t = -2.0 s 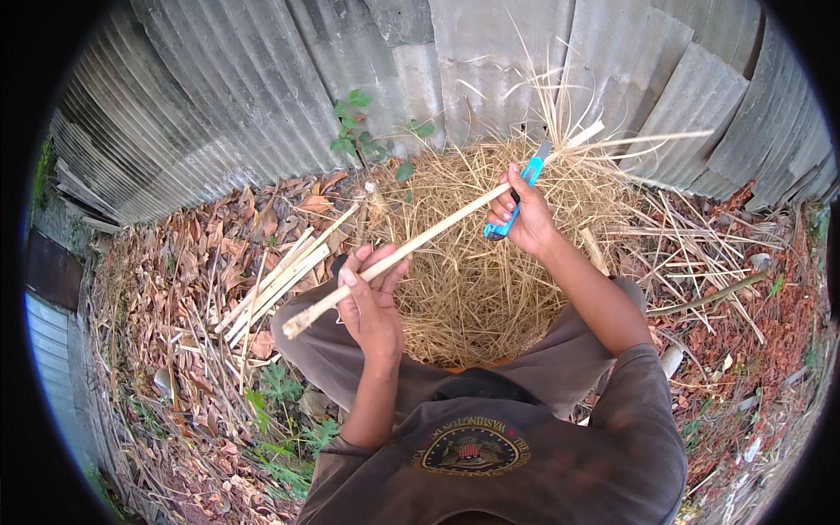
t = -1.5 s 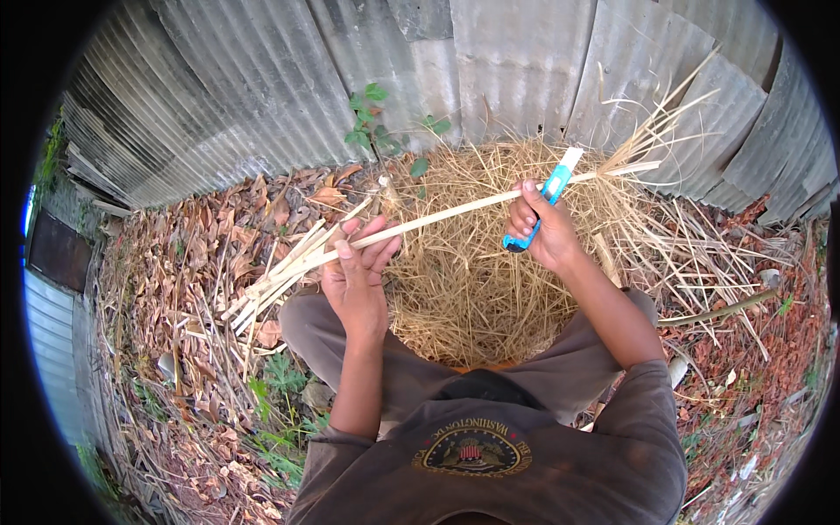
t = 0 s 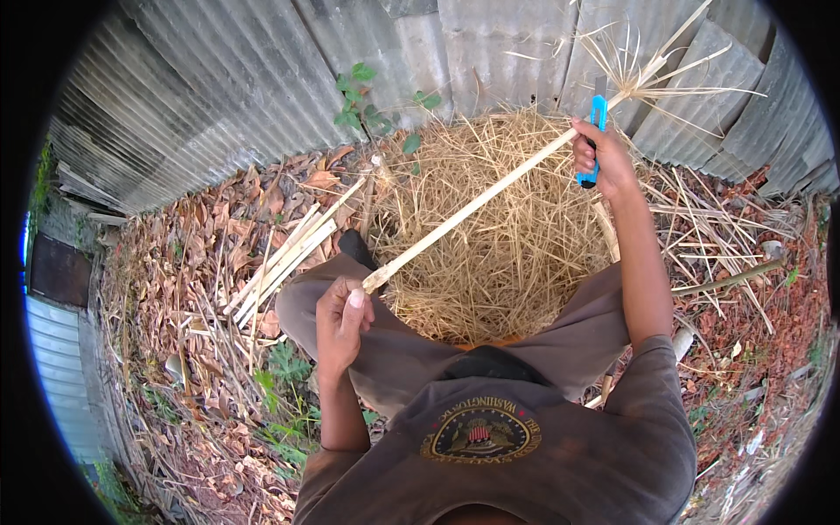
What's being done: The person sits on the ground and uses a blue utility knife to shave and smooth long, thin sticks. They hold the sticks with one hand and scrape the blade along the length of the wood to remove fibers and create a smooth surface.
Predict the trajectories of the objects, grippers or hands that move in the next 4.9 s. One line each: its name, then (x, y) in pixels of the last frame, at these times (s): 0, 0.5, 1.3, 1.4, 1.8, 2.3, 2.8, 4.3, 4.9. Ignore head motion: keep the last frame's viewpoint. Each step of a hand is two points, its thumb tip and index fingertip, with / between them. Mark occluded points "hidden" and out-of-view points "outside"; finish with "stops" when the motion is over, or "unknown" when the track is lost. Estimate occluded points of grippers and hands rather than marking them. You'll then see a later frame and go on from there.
long pale bamboo stick with frayed shavings: (512, 177) (522, 185) (469, 215) (468, 219) (457, 230) (478, 246) (471, 231) (471, 225) (484, 230)
blue utility knife: (593, 138) (593, 136) (505, 214) (508, 195) (494, 212) (538, 146) (517, 189) (505, 216) (538, 144)
left hand: (355, 285)/(372, 301) (412, 299)/(404, 285) (465, 244)/(474, 257) (464, 250)/(473, 263) (455, 262)/(462, 276) (471, 289)/(475, 299) (458, 263)/(471, 282) (457, 262)/(472, 279) (476, 274)/(484, 291)
right hand: (575, 119)/(583, 135) (569, 122)/(583, 142) (480, 223)/(517, 215) (481, 212)/(518, 208) (472, 216)/(512, 208) (512, 145)/(546, 158) (486, 211)/(526, 207) (485, 228)/(522, 212) (509, 139)/(538, 155)

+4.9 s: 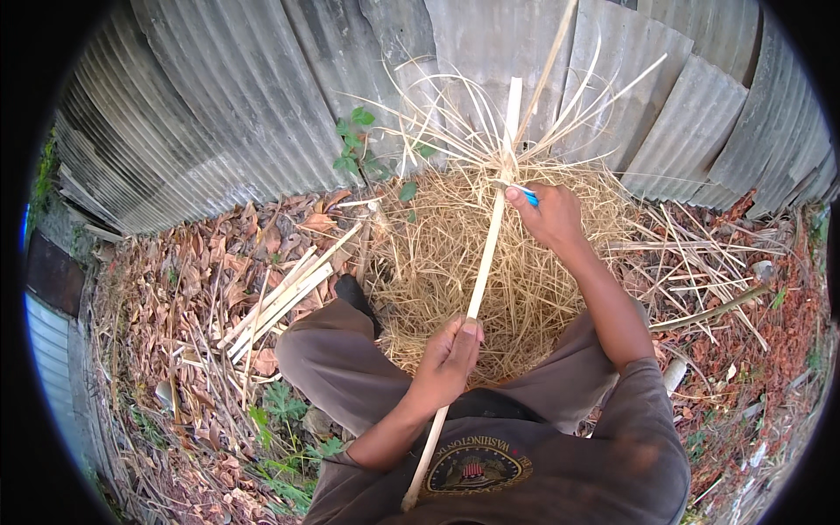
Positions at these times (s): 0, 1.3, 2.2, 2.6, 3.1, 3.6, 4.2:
long pale bamboo stick with frayed shavings: (480, 285) (461, 289) (427, 301) (427, 278) (404, 237) (479, 292) (501, 289)
blue utility knife: (532, 198) (509, 223) (661, 309) (634, 351) (606, 388) (602, 323) (643, 228)
left hand: (473, 326)/(481, 341) (450, 339)/(455, 318) (420, 321)/(420, 293) (413, 291)/(431, 286) (419, 244)/(426, 222) (499, 270)/(495, 242) (440, 343)/(420, 311)
right hand: (504, 195)/(531, 208) (479, 245)/(518, 243) (654, 313)/(641, 326) (549, 401)/(549, 400) (595, 383)/(593, 393) (579, 318)/(575, 299) (633, 192)/(629, 210)

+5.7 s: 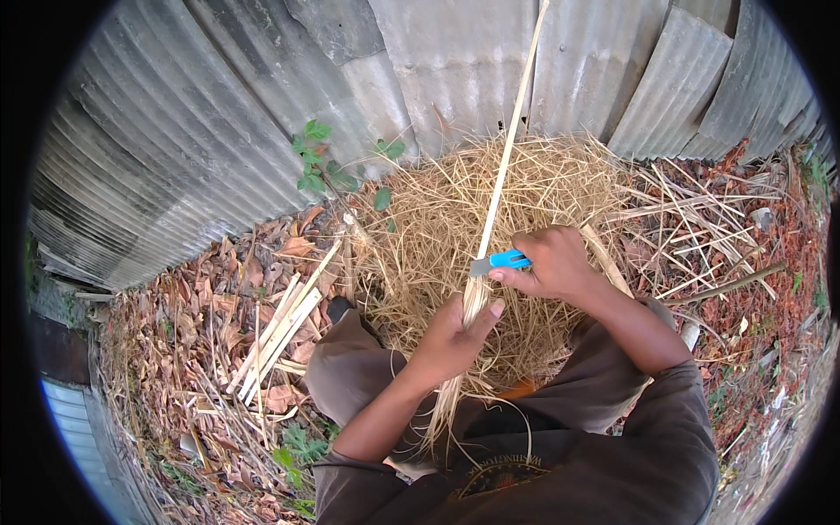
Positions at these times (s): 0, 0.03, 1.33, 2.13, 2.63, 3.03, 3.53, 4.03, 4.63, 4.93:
long pale bamboo stick with frayed shavings: (488, 230) (488, 231) (467, 262) (485, 322) (497, 357) (500, 365) (489, 349) (408, 387) (409, 332) (443, 284)
blue utility knife: (514, 260) (514, 261) (500, 256) (564, 167) (605, 170) (609, 186) (592, 187) (675, 179) (570, 207) (500, 298)
left hand: (498, 305)/(484, 320) (498, 306)/(484, 319) (467, 331)/(447, 328) (467, 417)/(450, 408) (445, 465)/(439, 455) (440, 475)/(432, 464) (436, 469)/(428, 460) (396, 485)/(391, 475) (416, 437)/(415, 444) (449, 358)/(459, 370)
right hand: (491, 279)/(533, 264) (490, 283)/(531, 265) (474, 274)/(520, 257) (543, 169)/(573, 182) (586, 173)/(610, 171) (590, 198)/(613, 187) (575, 182)/(596, 201) (659, 157)/(671, 183) (550, 202)/(570, 228) (475, 327)/(511, 296)

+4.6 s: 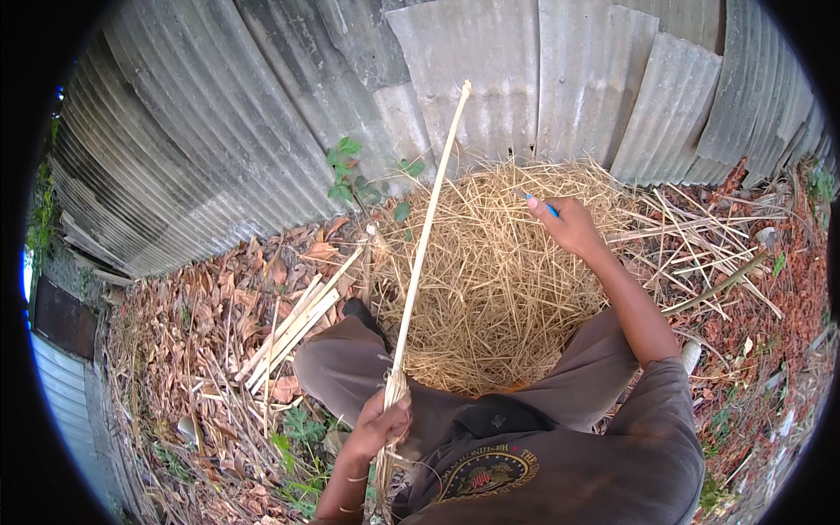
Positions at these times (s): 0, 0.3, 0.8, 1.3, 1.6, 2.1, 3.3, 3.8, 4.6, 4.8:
long pale bamboo stick with frayed shavings: (409, 306) (439, 263) (454, 261) (461, 266) (464, 267) (474, 275) (467, 286) (465, 298) (462, 300) (469, 290)
blue utility knife: (550, 210) (487, 281) (481, 284) (488, 269) (490, 274) (506, 230) (497, 269) (493, 276) (496, 282) (510, 239)
left hand: (406, 402)/(404, 410) (440, 327)/(448, 340) (447, 320)/(453, 333) (451, 327)/(455, 339) (455, 329)/(459, 344) (470, 348)/(474, 364) (459, 342)/(464, 360) (457, 348)/(462, 362) (451, 359)/(453, 375) (458, 352)/(462, 367)
right hand: (530, 203)/(553, 230) (464, 301)/(498, 283) (462, 294)/(499, 275) (468, 277)/(508, 264) (469, 287)/(510, 269) (501, 227)/(537, 229) (478, 286)/(519, 269) (476, 284)/(516, 269) (479, 289)/(514, 277) (483, 262)/(520, 256)

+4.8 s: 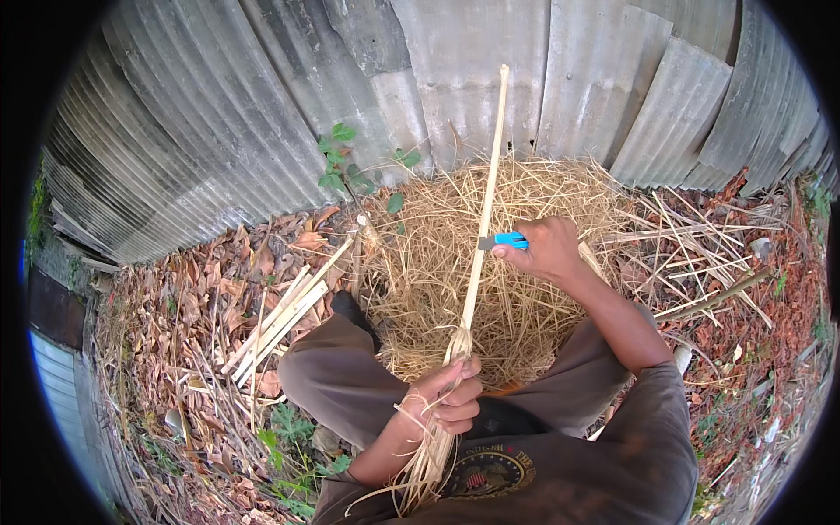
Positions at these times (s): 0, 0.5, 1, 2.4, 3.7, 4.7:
long pale bamboo stick with frayed shavings: (471, 295) (472, 302) (480, 302) (463, 276) (464, 299) (475, 303)
blue utility knife: (514, 240) (506, 264) (518, 249) (492, 281) (493, 282) (502, 247)
left hand: (457, 361)/(462, 378) (458, 370)/(462, 389) (462, 380)/(465, 398) (448, 351)/(454, 368) (452, 342)/(456, 363) (464, 362)/(470, 381)
right hand: (486, 264)/(523, 258) (483, 280)/(521, 264) (495, 270)/(532, 257) (467, 306)/(509, 284) (470, 304)/(504, 290) (487, 262)/(517, 263)

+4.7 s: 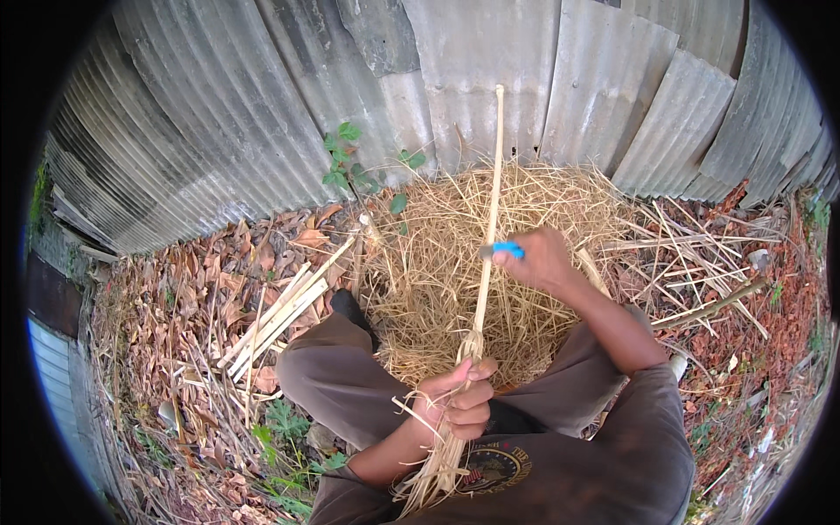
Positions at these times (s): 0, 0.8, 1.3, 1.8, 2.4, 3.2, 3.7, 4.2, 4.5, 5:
long pale bamboo stick with frayed shavings: (482, 302) (484, 298) (502, 317) (465, 288) (471, 299) (469, 299) (474, 297) (493, 311) (493, 324) (462, 291)
blue utility knife: (509, 249) (516, 233) (549, 188) (489, 289) (507, 250) (492, 311) (497, 299) (534, 219) (588, 182) (492, 292)
left hand: (469, 360)/(475, 378) (480, 359)/(486, 378) (488, 384)/(491, 404) (471, 350)/(462, 378) (474, 364)/(465, 392) (465, 369)/(473, 386) (476, 370)/(477, 387) (483, 392)/(481, 411) (470, 401)/(477, 419) (459, 362)/(467, 385)
right hand: (494, 263)/(523, 266) (489, 257)/(527, 255) (522, 193)/(551, 216) (470, 317)/(511, 285) (482, 270)/(522, 255) (476, 326)/(516, 302) (479, 327)/(523, 293) (509, 228)/(547, 232) (561, 174)/(579, 207) (471, 310)/(517, 287)

